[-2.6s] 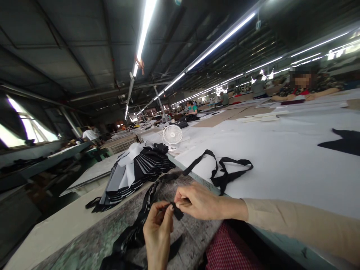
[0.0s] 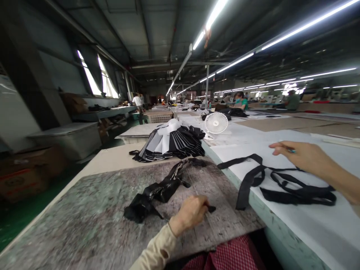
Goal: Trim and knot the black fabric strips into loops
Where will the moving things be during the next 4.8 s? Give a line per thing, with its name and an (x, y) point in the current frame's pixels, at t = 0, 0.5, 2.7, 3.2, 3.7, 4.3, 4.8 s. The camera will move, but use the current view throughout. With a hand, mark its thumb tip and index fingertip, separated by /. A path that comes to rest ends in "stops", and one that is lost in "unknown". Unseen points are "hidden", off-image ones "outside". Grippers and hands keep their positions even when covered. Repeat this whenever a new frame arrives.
large black fabric offcut: (157, 193) (159, 192) hidden (206, 190) (205, 190) (213, 184) (204, 178)
blue-handled scissors: (289, 149) hidden hidden (246, 198) (245, 201) hidden hidden
small black fabric scrap: (209, 208) (196, 221) (165, 205) (178, 176) (176, 177) (174, 180) (174, 180)
left hand: (203, 205)/(206, 204) (184, 209)/(193, 208) (167, 189)/(165, 194) (178, 174)/(179, 176) (187, 173)/(187, 169) (214, 178)/(212, 182) (205, 166)/(203, 170)
right hand: (276, 150)/(272, 153) (198, 174)/(198, 177) unknown

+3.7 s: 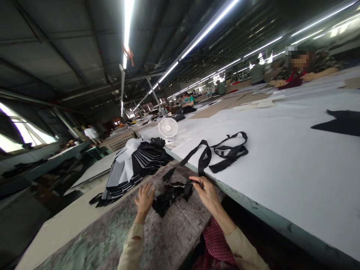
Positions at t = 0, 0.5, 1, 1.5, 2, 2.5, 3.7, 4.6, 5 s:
large black fabric offcut: (172, 194) (178, 184) (169, 184) (173, 190) (182, 197) (172, 195) (166, 208) (170, 210) (170, 210)
blue-handled scissors: (201, 184) hidden hidden hidden hidden hidden hidden (194, 227) (196, 231)
left hand: (156, 187)/(155, 183) (172, 180)/(174, 184) (160, 174)/(162, 178) (160, 175)/(165, 183) (129, 178)/(131, 183) (126, 172)/(132, 177) (169, 210)/(170, 205) (183, 221)/(179, 219) (182, 220)/(177, 216)
right hand: (195, 183)/(189, 178) (181, 193)/(183, 180) (174, 193)/(176, 188) (179, 188)/(181, 195) (188, 196)/(193, 207) (170, 171)/(171, 159) (181, 219)/(175, 212) (186, 218)/(187, 222) (186, 219)/(188, 224)

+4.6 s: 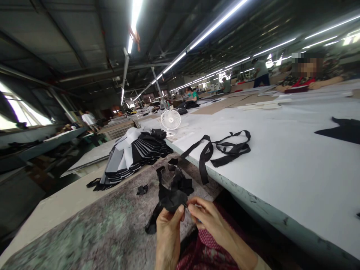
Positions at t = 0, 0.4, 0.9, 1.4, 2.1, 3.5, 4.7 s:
black fabric strip: hidden hidden hidden hidden hidden (174, 139) (228, 141)
large black fabric offcut: (172, 197) (171, 197) (175, 199) (174, 199) (164, 200) (169, 198) (169, 198)
blue-handled scissors: (194, 214) (196, 218) (201, 222) hidden hidden hidden (227, 121)
narrow black fabric scrap: hidden hidden hidden hidden hidden (49, 185) (98, 208)
left hand: (184, 208)/(180, 206) (183, 207)/(178, 203) (189, 212)/(186, 203) (185, 213)/(182, 205) (155, 186)/(158, 185) (69, 170)/(67, 184) (86, 188)/(93, 182)
right hand: (187, 205)/(187, 210) (187, 207)/(188, 211) (187, 210)/(192, 214) (191, 210)/(185, 200) (157, 182)/(158, 183) (184, 129)/(186, 131) (219, 124)/(218, 125)

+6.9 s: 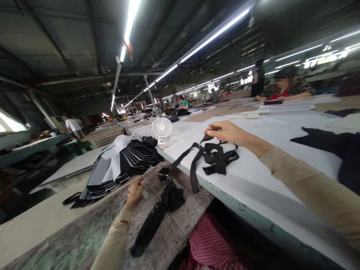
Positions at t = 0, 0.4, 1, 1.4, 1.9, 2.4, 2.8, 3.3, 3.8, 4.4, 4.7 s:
black fabric strip: (184, 154) (184, 154) (184, 154) (184, 154) (184, 154) (184, 154) (175, 160) (186, 108) (182, 201) (187, 201) (186, 199)
black fabric strip: (217, 149) (220, 133) (209, 177) (200, 213) (181, 226) (173, 227) (161, 224) (173, 233) (176, 239) (183, 232) (184, 230)
blue-handled scissors: (217, 130) (265, 94) (220, 137) (198, 159) hidden hidden hidden (199, 7) (189, 105) (181, 178) (182, 171)
right hand: (206, 133)/(205, 134) (242, 87)/(243, 93) unknown

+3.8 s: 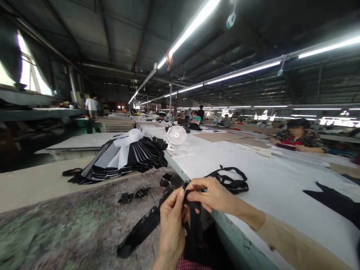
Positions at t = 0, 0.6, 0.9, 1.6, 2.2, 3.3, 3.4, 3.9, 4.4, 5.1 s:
black fabric strip: (194, 212) (199, 215) (198, 213) (207, 209) (202, 206) (199, 213) (200, 209) (199, 206) (198, 208) (195, 210)
black fabric strip: (191, 248) (196, 244) (196, 243) (198, 242) (195, 241) (197, 242) (196, 243) (195, 242) (194, 242) (190, 243)
blue-handled scissors: (233, 128) (201, 190) (203, 183) (208, 191) (203, 187) (202, 189) (203, 183) (202, 182) (203, 187) (198, 192)
left hand: (186, 190)/(189, 191) (190, 192)/(194, 206) (186, 187)/(188, 198) (193, 201)/(202, 200) (187, 200)/(197, 196) (189, 190)/(188, 192) (192, 191)/(188, 188) (192, 194)/(186, 195) (191, 194)/(184, 194) (191, 198)/(180, 201)
right hand: (185, 196)/(186, 197) (186, 191)/(181, 188) (191, 185)/(186, 187) (191, 191)/(202, 201) (194, 196)/(197, 198) (190, 196)/(191, 192) (189, 192)/(193, 190) (190, 186)/(192, 190) (193, 186)/(190, 189) (192, 196)/(188, 193)

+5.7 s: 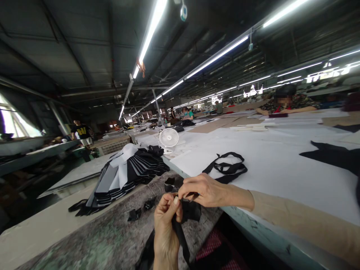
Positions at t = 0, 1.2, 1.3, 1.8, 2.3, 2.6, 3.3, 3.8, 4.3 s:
black fabric strip: (192, 210) (195, 214) (194, 214) (194, 210) (194, 218) (192, 215) (196, 212) (197, 213) (195, 208)
black fabric strip: (183, 244) (191, 247) (189, 243) (183, 244) (188, 253) (187, 253) (187, 253) (191, 260) (182, 246)
blue-handled scissors: (190, 195) (191, 193) (190, 193) (194, 189) (189, 199) (186, 197) (189, 190) (190, 192) (192, 187)
left hand: (180, 197)/(174, 202) (184, 195)/(178, 200) (182, 194)/(176, 200) (181, 196)/(179, 197) (182, 198)/(177, 199) (180, 196)/(177, 194) (180, 196)/(178, 195) (179, 195)/(180, 194) (173, 194)/(171, 200)
right hand: (185, 197)/(180, 201) (188, 198)/(190, 199) (189, 198)/(189, 199) (187, 198)/(189, 197) (190, 201)/(189, 202) (186, 201)/(186, 201) (189, 195)/(184, 196) (190, 194)/(187, 191) (189, 190)/(185, 187)

